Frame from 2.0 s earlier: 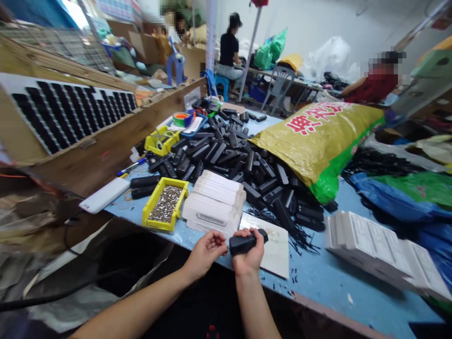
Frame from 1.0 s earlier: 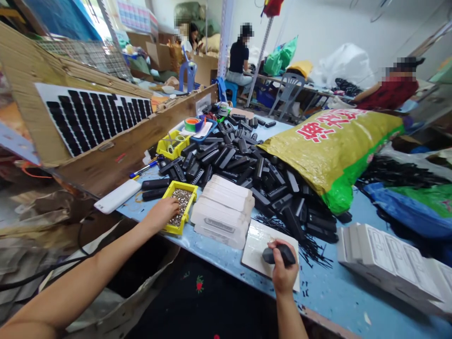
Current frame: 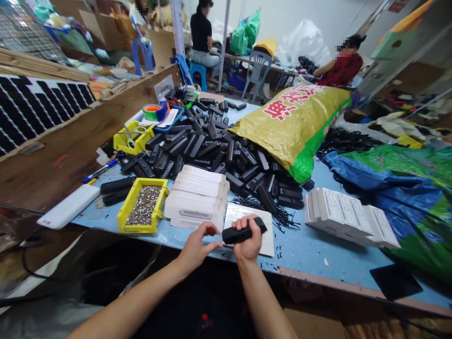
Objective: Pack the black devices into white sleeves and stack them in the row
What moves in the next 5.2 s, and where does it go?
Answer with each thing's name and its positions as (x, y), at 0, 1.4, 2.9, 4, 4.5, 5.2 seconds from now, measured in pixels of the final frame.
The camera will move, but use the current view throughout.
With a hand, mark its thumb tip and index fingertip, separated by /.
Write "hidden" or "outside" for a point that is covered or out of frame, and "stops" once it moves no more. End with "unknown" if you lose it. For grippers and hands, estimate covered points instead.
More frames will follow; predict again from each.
black oblong device: (244, 231) (253, 229) hidden hidden hidden hidden
white cardboard sleeve: (194, 213) (211, 238) (207, 222) (215, 225) (218, 232) (332, 201)
left hand: (217, 237)/(213, 227) (217, 256)/(213, 210) (212, 234)/(207, 209) (216, 232)/(213, 211) (217, 223)/(208, 202) (140, 204)/(139, 201)
right hand: (254, 224)/(252, 225) (221, 242)/(213, 224) (239, 199)/(237, 197) (217, 225)/(213, 213) (204, 249)/(220, 214) (321, 200)/(335, 193)

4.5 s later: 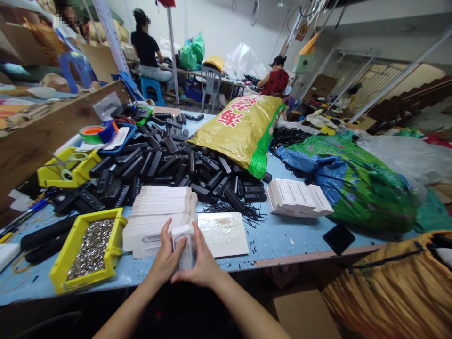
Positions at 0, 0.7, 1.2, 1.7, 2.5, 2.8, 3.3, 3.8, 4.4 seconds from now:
black oblong device: hidden hidden (242, 203) (210, 236) (215, 242) (214, 240) (229, 232) (218, 232) (218, 230)
white cardboard sleeve: (184, 249) (281, 189) (273, 192) (273, 192) hidden hidden hidden hidden hidden
left hand: (185, 239)/(174, 219) (85, 246)/(84, 242) (98, 246)/(95, 245) (188, 246)/(189, 244) (196, 254)/(186, 255) (179, 248)/(171, 235) (113, 237)/(106, 230) (104, 241)/(107, 241) (157, 252)/(163, 237)
right hand: (175, 272)/(188, 228) (276, 190)/(286, 181) (234, 206)/(235, 200) (225, 219)/(221, 218) (230, 224)/(225, 227) (213, 231)/(218, 231) (228, 212)/(233, 211) (212, 218)/(214, 213) (214, 241)/(213, 242)

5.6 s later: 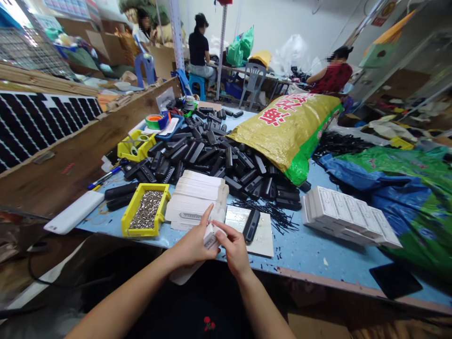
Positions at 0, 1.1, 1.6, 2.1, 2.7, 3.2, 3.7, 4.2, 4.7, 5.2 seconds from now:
black oblong device: (251, 225) (211, 234) hidden hidden hidden hidden hidden hidden hidden hidden
black oblong device: hidden hidden hidden hidden hidden (271, 189) (249, 225) (239, 221) (259, 236) (252, 228)
white cardboard sleeve: (206, 241) (211, 232) (218, 231) (212, 228) (303, 203) (356, 209) stops
thin black stick: hidden (265, 217) (246, 226) hidden hidden hidden hidden hidden hidden hidden
left hand: (216, 247)/(210, 204) (213, 243)/(206, 220) (217, 244)/(218, 214) (215, 237)/(210, 206) (174, 207)/(168, 193) (154, 209)/(153, 214) (204, 225)/(202, 224) (218, 231)/(213, 221) (203, 235)/(204, 218) (191, 226)/(198, 214)
right hand: (216, 232)/(210, 223) (258, 221)/(253, 219) (255, 222)/(254, 215) (215, 226)/(211, 217) (295, 216)/(311, 203) (267, 184)/(275, 179) (255, 213)/(252, 212) (252, 211)/(249, 209) (246, 227)/(248, 226) (256, 215)/(261, 210)

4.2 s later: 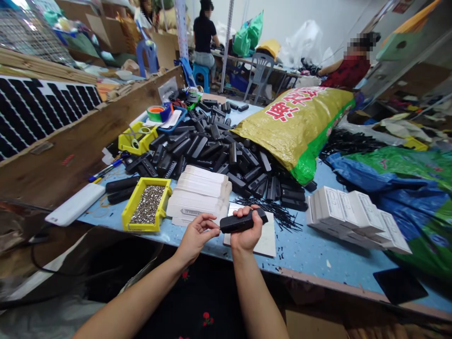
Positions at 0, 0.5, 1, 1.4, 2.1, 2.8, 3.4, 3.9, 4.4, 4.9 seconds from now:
black oblong device: (242, 221) (263, 238) (255, 227) (257, 223) (256, 227) (256, 227) (253, 230) (250, 235) hidden hidden
white cardboard sleeve: (196, 212) (196, 212) (198, 213) (201, 209) (202, 238) (210, 241) (200, 220) (222, 230) (220, 227) (214, 229)
left hand: (221, 230)/(215, 219) (204, 232)/(206, 215) (192, 223)/(200, 211) (198, 219)/(198, 215) (207, 258)/(213, 225) (222, 249)/(218, 205) (193, 212)/(198, 208) (219, 244)/(213, 217) (220, 240)/(218, 215) (220, 239)/(218, 218)
right hand: (257, 211)/(254, 209) (249, 227)/(252, 226) (259, 214)/(264, 209) (244, 221)/(244, 216) (209, 240)/(212, 237) (222, 235)/(215, 222) (254, 235)/(263, 222) (242, 242)/(250, 223) (274, 218)/(275, 215) (223, 223)/(219, 212)

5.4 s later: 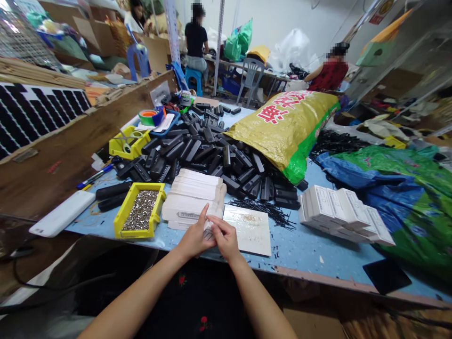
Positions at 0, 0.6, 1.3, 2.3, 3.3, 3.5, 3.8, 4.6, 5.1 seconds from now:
black oblong device: hidden hidden (256, 198) (238, 225) (241, 230) (245, 225) stops
white cardboard sleeve: (208, 231) (341, 197) (342, 203) (342, 203) hidden hidden hidden hidden hidden
white cardboard sleeve: (187, 216) (187, 216) (187, 216) (187, 216) (187, 216) (190, 218) (191, 252) (198, 246) (188, 223)
left hand: (216, 236)/(206, 205) (157, 208)/(155, 197) (148, 215)/(149, 217) (218, 234)/(205, 226) (193, 229)/(196, 215) (189, 226)/(194, 221) (202, 244)/(207, 239) (213, 249)/(206, 209) (181, 214)/(185, 208)
right hand: (213, 224)/(208, 216) (327, 201)/(343, 192) (251, 206)/(251, 200) (245, 216)/(246, 214) (237, 224)/(239, 222) (245, 214)/(255, 208) (210, 232)/(210, 216) (208, 235)/(200, 224) (242, 230)/(243, 218)

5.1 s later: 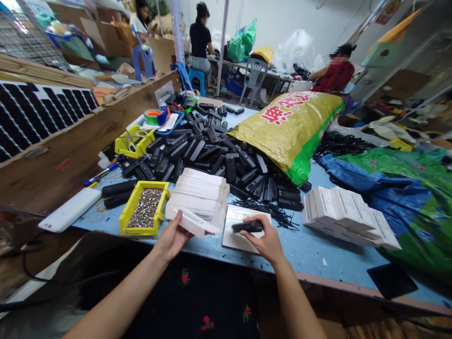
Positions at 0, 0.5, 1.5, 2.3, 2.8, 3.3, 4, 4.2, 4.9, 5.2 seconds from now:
black oblong device: (247, 227) (211, 238) hidden hidden hidden hidden hidden hidden hidden hidden
black oblong device: hidden hidden hidden hidden hidden (258, 187) (246, 225) (245, 226) (248, 237) (256, 225)
white cardboard sleeve: (192, 222) (211, 236) (211, 224) (217, 226) (341, 201) (333, 201) stops
left hand: (185, 213)/(188, 207) (208, 250)/(205, 223) (215, 236)/(211, 207) (219, 229)/(210, 203) (156, 206)/(157, 203) (155, 205)/(154, 204) (223, 234)/(217, 227) (224, 234)/(215, 228) (197, 228)/(201, 215) (197, 224)/(199, 221)
right hand: (246, 230)/(246, 219) (233, 220)/(230, 214) (215, 223)/(211, 214) (209, 239)/(213, 216) (324, 200)/(339, 191) (258, 188)/(258, 181) (255, 216)/(253, 216) (255, 216)/(252, 218) (248, 230)/(250, 232) (257, 214)/(267, 209)

